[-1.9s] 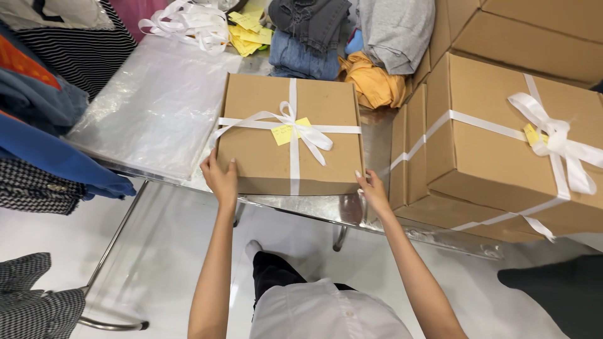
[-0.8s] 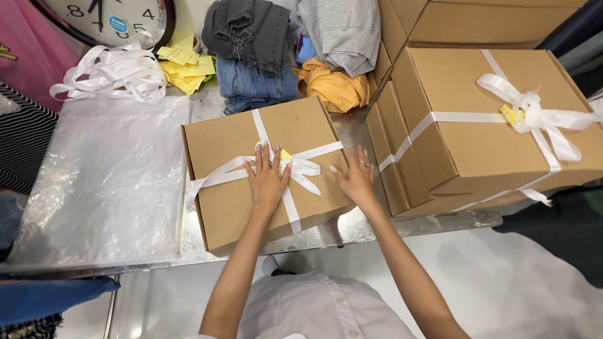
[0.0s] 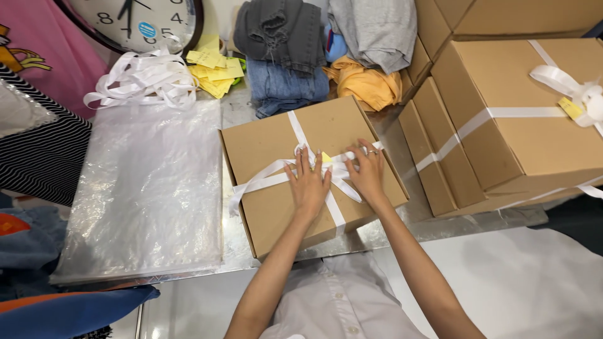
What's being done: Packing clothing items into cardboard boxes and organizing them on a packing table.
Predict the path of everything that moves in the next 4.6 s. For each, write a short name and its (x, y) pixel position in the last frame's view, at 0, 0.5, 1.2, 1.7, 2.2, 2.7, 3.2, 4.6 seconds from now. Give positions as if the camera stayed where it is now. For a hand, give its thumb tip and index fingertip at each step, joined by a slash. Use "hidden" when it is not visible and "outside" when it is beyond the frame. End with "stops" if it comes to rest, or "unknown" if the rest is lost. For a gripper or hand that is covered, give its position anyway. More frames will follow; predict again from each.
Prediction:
yellow paper note: (325, 158) (322, 158) (312, 171) (335, 146) (293, 136) (198, 107) (216, 78) (216, 78)
left hand: (329, 171)/(320, 155) (322, 163)/(310, 149) (294, 155)/(293, 150) (289, 148)/(287, 145) (277, 134)/(282, 136) (189, 120)/(188, 119) (220, 89)/(222, 93) (286, 163)/(287, 173)
right hand: (345, 160)/(346, 149) (327, 147)/(330, 141) (327, 159)/(328, 151) (350, 137)/(355, 134) (311, 127)/(318, 121) (280, 120)/(276, 122) (280, 124)/(278, 127) (337, 156)/(342, 154)

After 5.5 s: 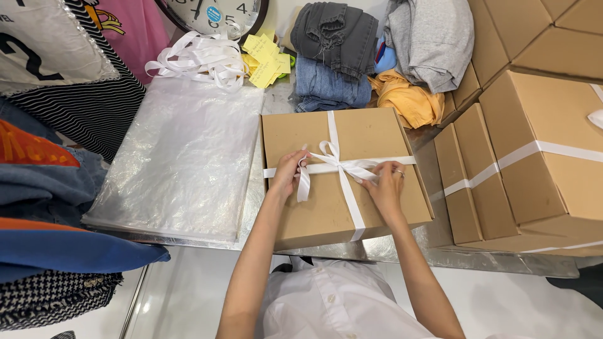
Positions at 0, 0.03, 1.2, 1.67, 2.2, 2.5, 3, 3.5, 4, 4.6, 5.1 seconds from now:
white ribbon: (339, 167) (339, 166) (346, 165) (353, 148) (335, 164) (334, 171) (346, 138) (345, 203) (345, 228) (311, 242) (284, 248)
left hand: (307, 150)/(312, 155) (307, 150)/(312, 155) (339, 161)/(339, 161) (302, 118)/(309, 117) (335, 153)/(326, 148) (315, 157)/(307, 167) (289, 129)/(286, 139) (273, 182)/(265, 204) (275, 203)/(266, 223) (263, 213)/(262, 209) (262, 192)/(262, 184)
right hand: (362, 183)/(376, 171) (362, 183)/(382, 167) (356, 172)/(359, 172) (436, 137)/(424, 127) (335, 183)/(333, 165) (355, 160)/(357, 167) (410, 128)/(411, 143) (423, 172)/(422, 194) (426, 200)/(420, 229) (374, 214)/(373, 234) (348, 191)/(359, 211)

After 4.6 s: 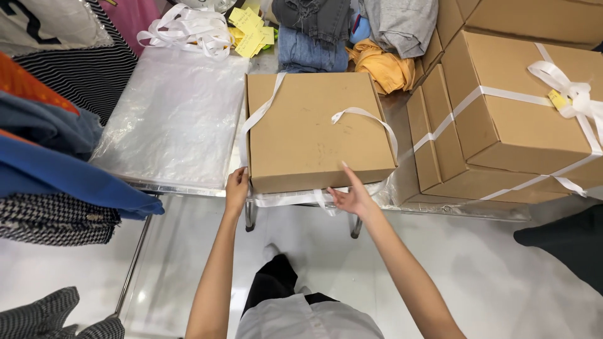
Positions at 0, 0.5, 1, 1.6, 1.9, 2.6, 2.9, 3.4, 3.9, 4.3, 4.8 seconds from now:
brown cardboard mailer box: (318, 131) (318, 120) (327, 132) (340, 100) (344, 84) (321, 120) (311, 125) stops
white ribbon: (292, 197) (268, 199) (274, 187) (302, 179) (300, 177) (305, 203) (310, 196) (334, 204) (343, 203) (335, 203) (300, 186)
left hand: (247, 168)/(246, 167) (245, 145)/(245, 141) (251, 116)/(247, 112) (310, 172)/(296, 150) (305, 173)/(302, 168) (314, 185)/(317, 182) (318, 173)/(320, 173) (343, 184)/(343, 184) (360, 186)/(358, 184) (346, 167)/(352, 174) (283, 139)/(289, 138)
right hand: (346, 163)/(349, 189) (319, 137)/(334, 163) (352, 140)/(356, 160) (391, 140)/(364, 155) (397, 142)/(364, 154) (320, 137)/(339, 167) (322, 182)/(321, 190) (377, 210)/(376, 208) (392, 193)/(395, 191) (349, 187)/(349, 182) (298, 180)/(298, 155)

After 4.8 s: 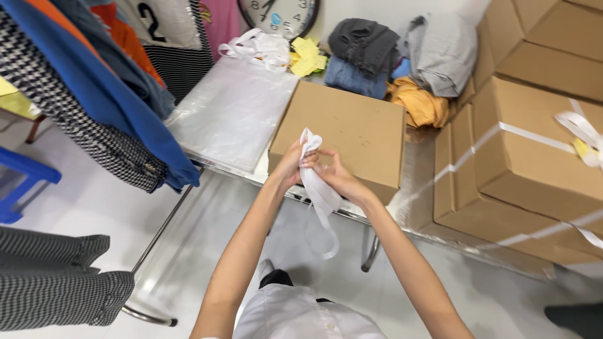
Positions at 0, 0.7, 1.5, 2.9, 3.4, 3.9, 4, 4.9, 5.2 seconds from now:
brown cardboard mailer box: (341, 138) (341, 138) (341, 138) (337, 138) (347, 151) (352, 148) (349, 155) (366, 103) (366, 103)
white ribbon: (318, 184) (267, 86) (275, 46) (270, 45) stops
left hand: (311, 139)/(316, 139) (267, 65)/(272, 69) (268, 24)/(271, 29) (277, 120)/(274, 138) (287, 146)/(280, 150) (287, 130)/(282, 142) (269, 106)/(283, 122) (312, 21)/(318, 23) (317, 32)/(321, 34)
right hand: (316, 171)/(321, 154) (267, 70)/(267, 62) (299, 60)/(303, 59) (388, 159)/(395, 175) (400, 181)/(408, 196) (419, 179)/(423, 189) (440, 163)/(439, 167) (460, 92)/(464, 89) (444, 97)/(449, 96)

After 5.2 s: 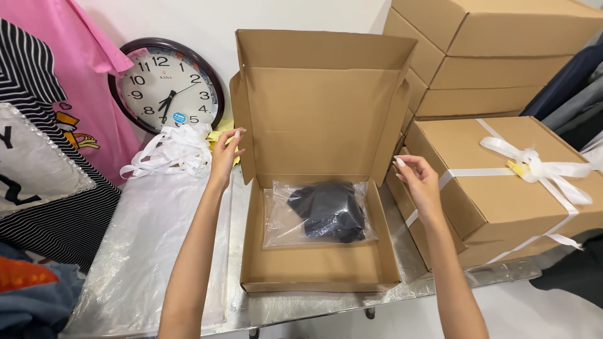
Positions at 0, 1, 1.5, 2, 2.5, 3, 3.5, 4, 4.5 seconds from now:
brown cardboard mailer box: (318, 179) (318, 179) (318, 179) (318, 179) (318, 179) (318, 179) (311, 178) (314, 183) (331, 230)
dark garment in clear plastic bag: (323, 213) (320, 205) (319, 201) (212, 200) (201, 211) (186, 218) stops
left hand: (239, 132)/(243, 130) (285, 206)/(255, 211) (301, 195)/(298, 194) (175, 208)/(177, 209) (174, 215)/(155, 213) (245, 155)/(237, 155) (269, 145)/(255, 148) (274, 184)/(249, 160) (247, 207)/(249, 204)
right hand: (399, 163)/(400, 158) (353, 207)/(369, 213) (343, 191)/(334, 201) (240, 189)/(240, 192) (245, 205)/(252, 193) (310, 172)/(310, 167) (409, 186)/(408, 181) (439, 166)/(426, 157) (425, 189)/(406, 186)

